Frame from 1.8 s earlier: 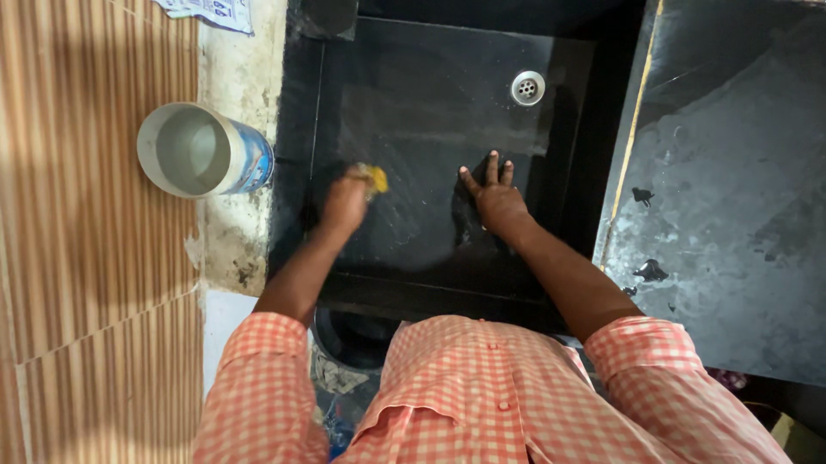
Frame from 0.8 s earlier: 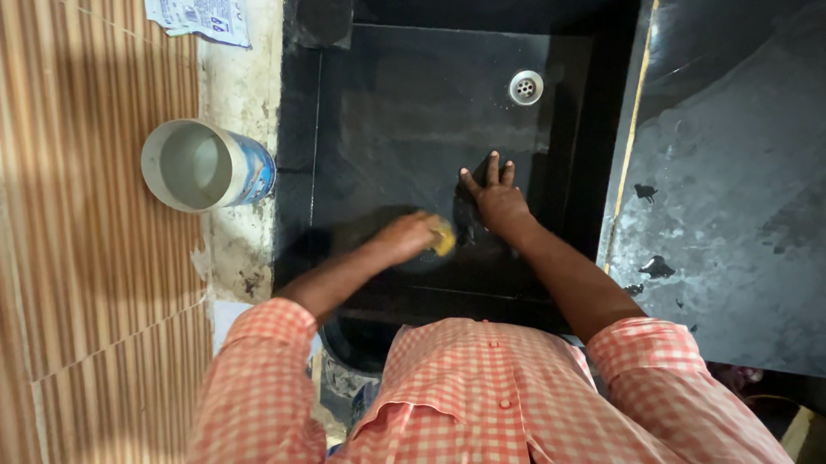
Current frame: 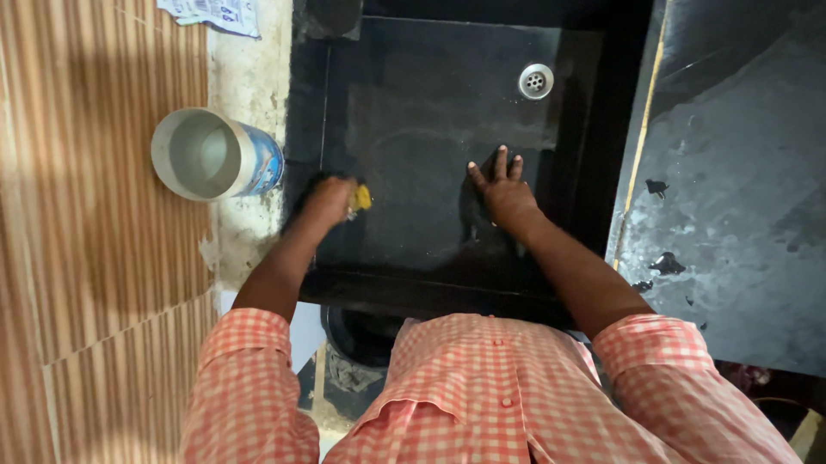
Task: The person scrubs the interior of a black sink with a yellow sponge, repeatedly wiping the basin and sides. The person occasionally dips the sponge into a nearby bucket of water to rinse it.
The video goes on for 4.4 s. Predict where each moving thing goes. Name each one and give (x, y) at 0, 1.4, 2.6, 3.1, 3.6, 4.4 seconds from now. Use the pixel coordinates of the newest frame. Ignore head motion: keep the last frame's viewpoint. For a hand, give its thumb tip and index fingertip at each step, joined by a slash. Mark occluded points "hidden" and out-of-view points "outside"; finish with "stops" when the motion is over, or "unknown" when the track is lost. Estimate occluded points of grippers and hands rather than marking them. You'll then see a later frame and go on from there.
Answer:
yellow sponge scrubber: (360, 198) (450, 175) (447, 231) (482, 215) (509, 125) (501, 141)
left hand: (348, 197)/(352, 188) (406, 164)/(404, 135) (405, 194)/(395, 139) stops
right hand: (500, 209)/(470, 163) (485, 175)/(475, 167) (466, 245)/(456, 240) (502, 222)/(501, 222) (523, 139)/(519, 130) (516, 151)/(512, 154)

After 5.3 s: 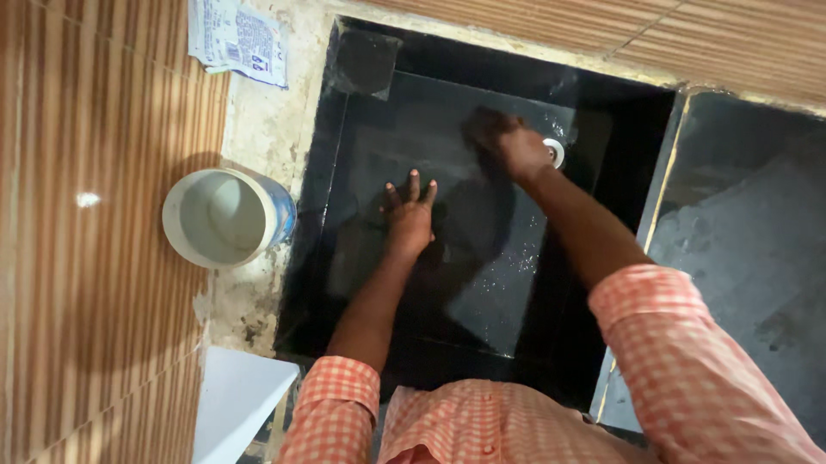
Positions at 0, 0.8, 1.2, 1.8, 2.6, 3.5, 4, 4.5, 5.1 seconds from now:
yellow sponge scrubber: (488, 130) (545, 140) (456, 288) (519, 172) (519, 181) (477, 167) (467, 231) (465, 203) (463, 280)
left hand: (432, 238)/(434, 182) (432, 239)/(433, 181) (431, 239)/(435, 180) (432, 245)/(437, 185) (432, 247)/(435, 186) (431, 243)/(436, 185) (424, 240)/(435, 185) (425, 241)/(438, 187) (451, 270)/(460, 254)
right hand: (503, 154)/(500, 145) (547, 140)/(546, 132) (472, 299)/(465, 295) (520, 186)/(520, 176) (521, 195)/(519, 186) (485, 188)/(484, 181) (488, 253)/(486, 241) (478, 216)/(477, 206) (509, 265)/(505, 209)

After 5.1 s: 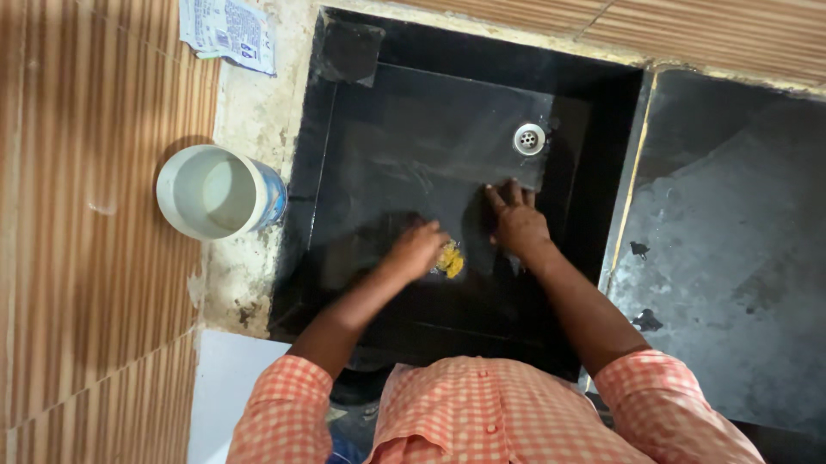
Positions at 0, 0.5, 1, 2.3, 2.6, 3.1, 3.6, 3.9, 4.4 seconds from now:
yellow sponge scrubber: (449, 259) (435, 198) (449, 288) (445, 107) (503, 128) (471, 83) (405, 74) (388, 121) (435, 153)
left hand: (437, 250)/(445, 235) (424, 191)/(422, 193) (449, 271)/(453, 266) (442, 113)/(443, 112) (489, 128)/(491, 119) (463, 104)/(463, 95) (400, 83)/(399, 83) (379, 133)/(383, 126) (424, 159)/(425, 145)
right hand: (492, 242)/(487, 187) (496, 253)/(484, 191) (497, 252)/(485, 190) (490, 256)/(468, 190) (487, 257)/(466, 190) (488, 254)/(467, 189) (489, 251)/(466, 186) stops

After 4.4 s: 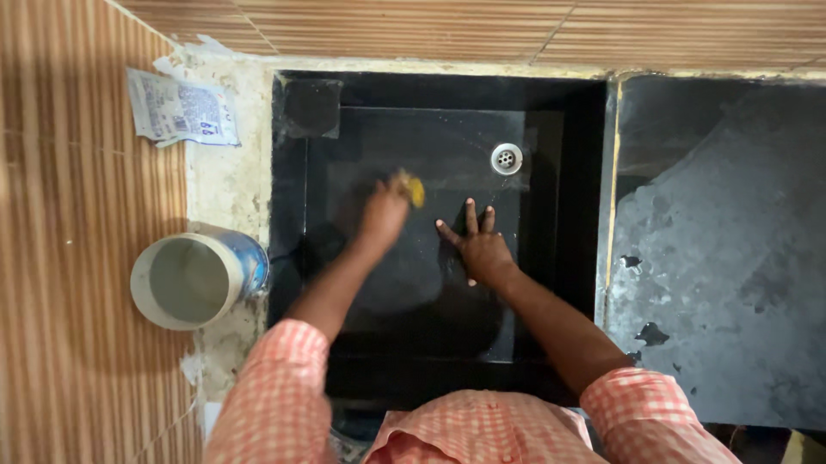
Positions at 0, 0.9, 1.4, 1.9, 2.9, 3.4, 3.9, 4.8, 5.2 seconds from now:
yellow sponge scrubber: (409, 189) (337, 171) (374, 286) (392, 161) (412, 288) (426, 212) (414, 279) (357, 289) (395, 149)
left hand: (399, 197)/(398, 184) (331, 185)/(332, 178) (364, 293)/(369, 287) (386, 173)/(388, 173) (400, 294)/(398, 293) (411, 222)/(416, 218) (384, 256)/(395, 238) (328, 215)/(333, 212) (328, 205)/(332, 175)
right hand: (475, 280)/(438, 221) (473, 282)/(435, 222) (472, 282)/(432, 222) (472, 283)/(433, 223) (470, 285)/(432, 224) (473, 286)/(435, 228) (435, 281)/(430, 267) (376, 290)/(366, 286) (399, 173)/(398, 153)

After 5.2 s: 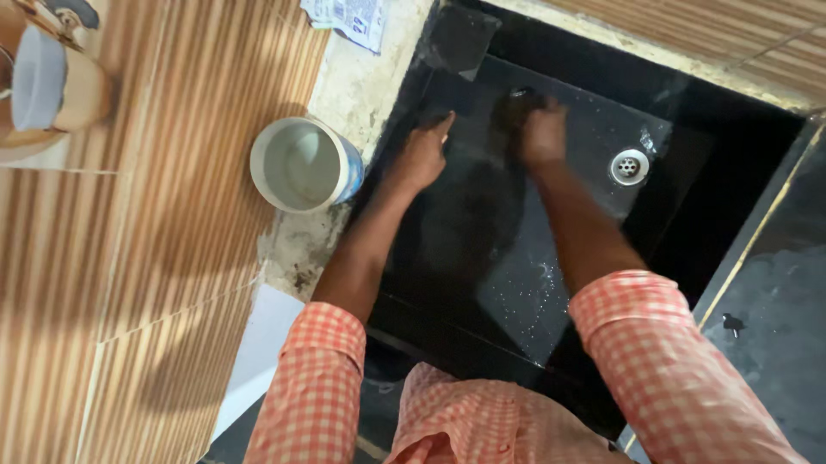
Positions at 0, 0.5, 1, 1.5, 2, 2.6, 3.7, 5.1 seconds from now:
yellow sponge scrubber: (519, 113) (428, 195) (406, 244) (540, 167) (551, 188) (522, 267) (558, 228) (508, 269)
left hand: (436, 143)/(453, 114) (418, 152)/(429, 130) (435, 151)/(446, 129) (436, 190)/(455, 164) (442, 215)/(454, 165) (424, 216)/(451, 171) (425, 218)/(452, 172) (445, 240)/(451, 182)
right hand: (512, 139)/(520, 118) (434, 218)/(426, 205) (409, 264)/(396, 250) (542, 178)/(534, 157) (556, 206)/(557, 194) (539, 281)/(526, 267) (564, 243)/(559, 230) (509, 275)/(505, 273)

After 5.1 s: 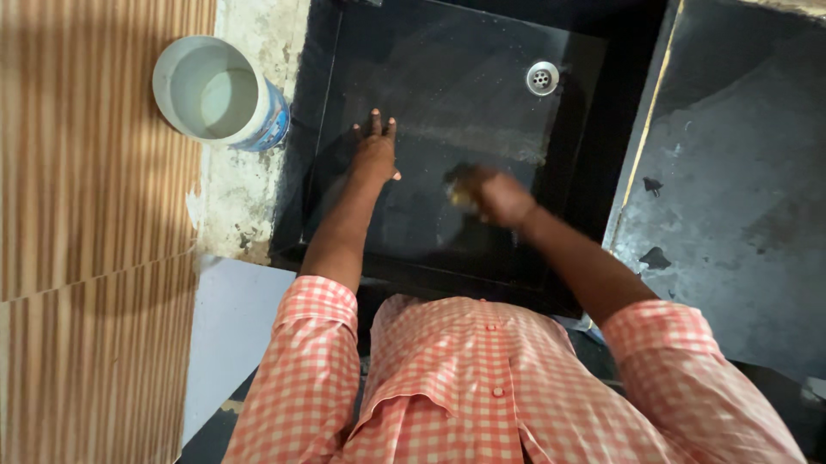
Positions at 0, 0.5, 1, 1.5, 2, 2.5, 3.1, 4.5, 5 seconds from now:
yellow sponge scrubber: (463, 188) (430, 216) (502, 138) (462, 76) (433, 32) (520, 49) outside outside (569, 20)
left hand: (398, 178)/(392, 117) (397, 174)/(392, 116) (479, 137)/(492, 111) (449, 87)/(449, 73) (426, 55)/(424, 49) (507, 62)/(501, 43) (380, 7)/(376, 0) (516, 20)/(516, 10) (544, 36)/(563, 25)
right hand: (465, 193)/(461, 194) (446, 221)/(436, 212) (508, 140)/(506, 129) (481, 196)/(502, 114) (481, 195)/(505, 110) (478, 191)/(506, 112) (483, 193)/(511, 110) stops

